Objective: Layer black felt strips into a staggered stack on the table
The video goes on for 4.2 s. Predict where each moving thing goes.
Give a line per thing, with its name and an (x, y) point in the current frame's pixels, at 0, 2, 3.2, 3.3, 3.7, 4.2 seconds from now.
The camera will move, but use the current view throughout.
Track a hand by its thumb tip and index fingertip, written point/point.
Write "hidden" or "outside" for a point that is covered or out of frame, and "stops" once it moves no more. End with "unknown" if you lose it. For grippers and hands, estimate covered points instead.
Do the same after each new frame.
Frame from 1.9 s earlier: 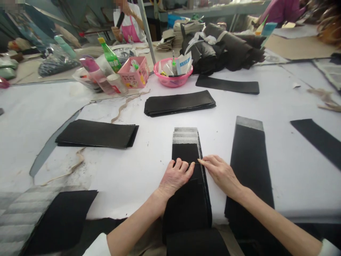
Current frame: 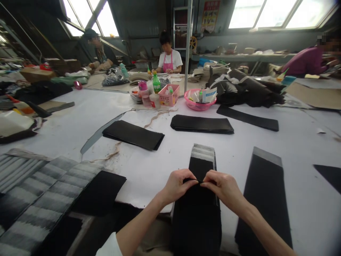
folded black felt strip: (197, 217) (228, 149) (201, 123) stops
left hand: (198, 181)/(198, 183) (178, 148)/(180, 148) (181, 123)/(181, 117) (182, 125)/(183, 121) (189, 143)/(191, 140) (192, 198)/(196, 187)

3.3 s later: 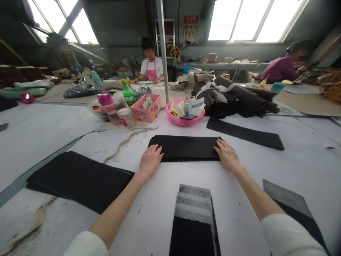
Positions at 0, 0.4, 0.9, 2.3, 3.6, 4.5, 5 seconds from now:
black felt strip with gray end: (192, 238) (192, 238) (192, 238) outside outside outside outside
left hand: (161, 154)/(162, 148) (169, 194)/(172, 188) outside outside outside outside outside
right hand: (215, 148)/(215, 142) (214, 172)/(213, 167) outside (195, 232)/(199, 225) outside/(199, 227) outside unknown

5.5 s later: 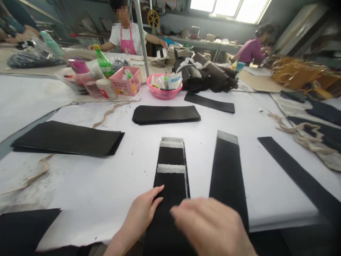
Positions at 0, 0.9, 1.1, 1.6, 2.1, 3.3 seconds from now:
black felt strip with gray end: (168, 210) (173, 210) (173, 209) (168, 194) stops
black felt strip with gray end: (228, 181) (227, 189) (228, 191) (219, 196) (220, 197) (225, 197)
left hand: (160, 196)/(165, 186) (161, 198)/(170, 187) (164, 199)/(173, 190) (205, 214)/(201, 192) (202, 213)/(207, 207) (230, 226)/(227, 208)
right hand: (185, 224)/(175, 219) (227, 178)/(228, 180) (231, 177)/(232, 178) (215, 183)/(216, 185) (219, 223)/(214, 194) (240, 212)/(242, 216)

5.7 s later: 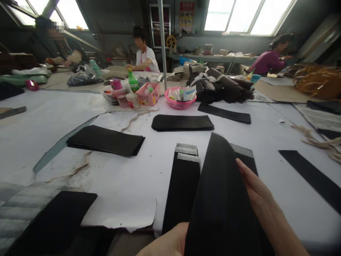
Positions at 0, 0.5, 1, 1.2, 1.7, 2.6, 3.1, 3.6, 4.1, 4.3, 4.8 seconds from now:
black felt strip with gray end: (180, 197) (180, 197) (180, 197) (180, 197) (180, 187) (179, 172) (183, 176) (175, 209) (172, 216) stops
black felt strip with gray end: (223, 206) (192, 210) (192, 210) (207, 215) (194, 219) (190, 220) (195, 221) (198, 215) (191, 213) stops
right hand: (236, 161)/(233, 160) (209, 172)/(210, 177) (213, 174)/(213, 175) (217, 180)/(218, 180) (202, 186)/(202, 188) (201, 197)/(200, 195) (206, 200)/(205, 200) (207, 191)/(204, 193) (198, 190)/(198, 192) (198, 189)/(198, 191) (196, 186)/(196, 189)

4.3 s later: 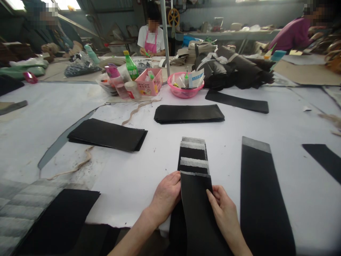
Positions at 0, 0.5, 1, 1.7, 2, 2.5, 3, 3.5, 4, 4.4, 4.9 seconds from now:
black felt strip with gray end: (178, 217) (177, 215) (192, 161) stops
black felt strip with gray end: (201, 217) (198, 215) (201, 214) (195, 212) (196, 212) (196, 210) (199, 203) (199, 201) stops
left hand: (186, 188)/(192, 182) (182, 183)/(186, 185) (180, 172)/(184, 177) (182, 174)/(180, 181) (181, 173)/(178, 181) (180, 173)/(177, 180) (181, 168)/(178, 176) (179, 169)/(177, 173) (179, 168)/(176, 169) stops
right hand: (208, 191)/(208, 192) (205, 187)/(205, 190) (207, 185)/(208, 191) (220, 186)/(216, 182) (213, 176)/(211, 174) (207, 166)/(207, 171) (205, 165)/(208, 171) (204, 163)/(207, 170) stops

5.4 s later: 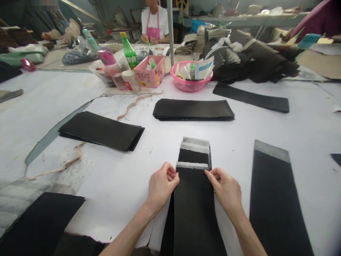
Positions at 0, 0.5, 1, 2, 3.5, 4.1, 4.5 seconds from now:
black felt strip with gray end: (195, 213) (196, 211) (196, 210) (196, 210) (196, 222) stops
left hand: (177, 174)/(175, 176) (177, 174)/(174, 176) (177, 174)/(174, 176) (177, 174)/(175, 175) (177, 178)/(189, 168) (177, 179)/(187, 167) (178, 177)/(186, 168)
right hand: (207, 170)/(211, 180) (208, 170)/(211, 180) (208, 170)/(211, 180) (208, 170)/(211, 179) (203, 178)/(199, 170) (203, 183)/(202, 168) (207, 171)/(204, 168)

